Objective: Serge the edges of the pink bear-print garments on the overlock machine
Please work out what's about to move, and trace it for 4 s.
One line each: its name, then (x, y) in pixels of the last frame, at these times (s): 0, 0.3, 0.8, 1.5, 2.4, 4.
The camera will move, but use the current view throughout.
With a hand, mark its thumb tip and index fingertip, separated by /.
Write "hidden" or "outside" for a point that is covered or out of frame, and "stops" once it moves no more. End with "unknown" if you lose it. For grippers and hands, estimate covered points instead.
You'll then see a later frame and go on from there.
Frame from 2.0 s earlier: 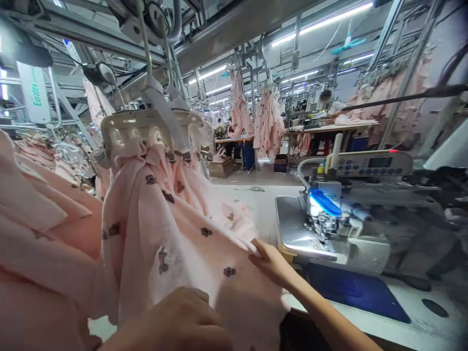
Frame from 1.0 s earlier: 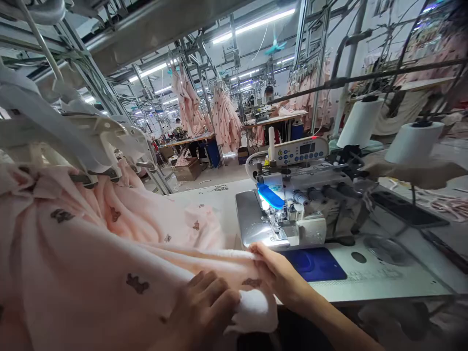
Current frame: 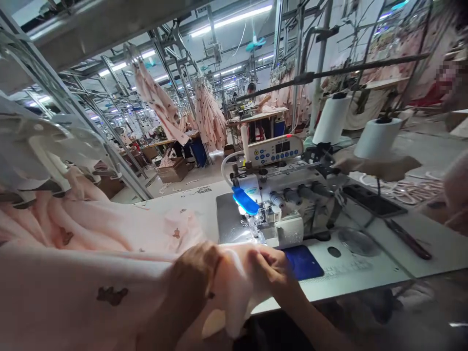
pink bear-print garment on clip hanger: (110, 278) (138, 259) (146, 261) (154, 254) (153, 265) (158, 249)
left hand: (213, 257)/(217, 264) (239, 234)/(235, 240) (250, 250)/(247, 257) (244, 238)/(241, 246) (262, 294)/(271, 283) (243, 269)/(260, 244)
right hand: (253, 251)/(254, 267) (266, 235)/(264, 229) (270, 269)/(263, 275) (265, 258)/(256, 249) (267, 286)/(274, 298) (281, 260)/(274, 261)

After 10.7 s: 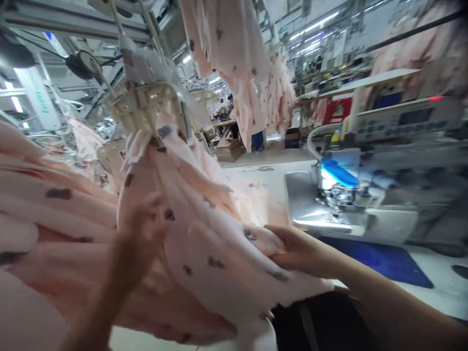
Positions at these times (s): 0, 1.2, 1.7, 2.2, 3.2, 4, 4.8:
pink bear-print garment on clip hanger: (205, 239) (213, 201) (231, 201) (257, 200) (234, 199) (248, 190) (262, 193)
right hand: (265, 264)/(254, 250) (293, 214)/(291, 211) unknown

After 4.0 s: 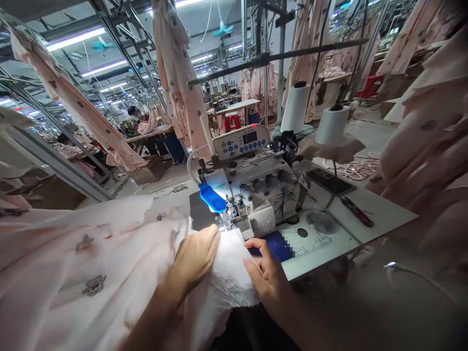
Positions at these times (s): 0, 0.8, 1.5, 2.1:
pink bear-print garment on clip hanger: (110, 268) (123, 270) (111, 275) (106, 284)
left hand: (216, 234)/(213, 247) (229, 279)/(242, 268) (233, 308)/(245, 288) (230, 288)/(243, 266)
right hand: (245, 258)/(243, 249) (249, 271)/(252, 248) (249, 292)/(257, 323) (257, 280)/(249, 286)

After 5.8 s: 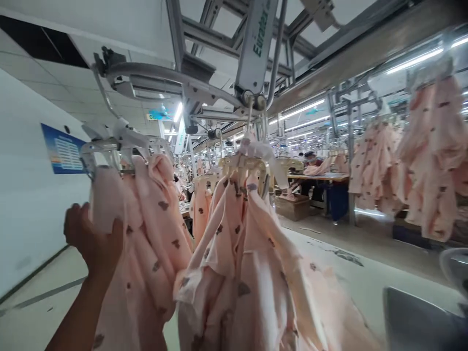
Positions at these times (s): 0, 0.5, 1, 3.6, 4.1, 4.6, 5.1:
pink bear-print garment on clip hanger: (135, 249) (196, 266) (214, 273) (243, 261) (235, 277) (254, 276) (279, 280)
left hand: (123, 214)/(90, 200) (192, 209)/(185, 209) (206, 233)/(211, 220) outside unknown

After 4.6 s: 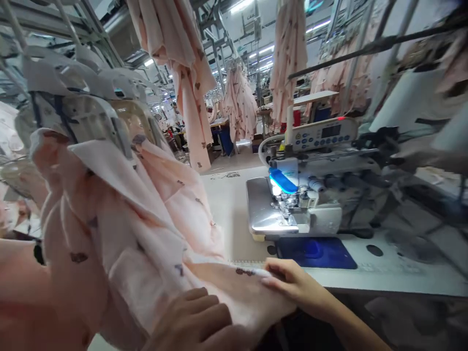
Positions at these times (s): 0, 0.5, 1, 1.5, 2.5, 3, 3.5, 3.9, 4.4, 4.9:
pink bear-print garment on clip hanger: (139, 253) (178, 230) (191, 223) (197, 218) (210, 210) (198, 218) (213, 225) (210, 226) (203, 228) (209, 222)
left hand: (248, 344)/(239, 343) (258, 219)/(263, 216) (272, 223)/(282, 216) unknown
right hand: (260, 275)/(268, 281) (300, 215)/(299, 212) (304, 217)/(302, 212) (296, 224)/(297, 224) (299, 230)/(289, 211) (299, 235)/(301, 212) (295, 255)/(295, 265) (314, 260)/(324, 282) (318, 251)/(310, 256) (307, 226)/(297, 223)

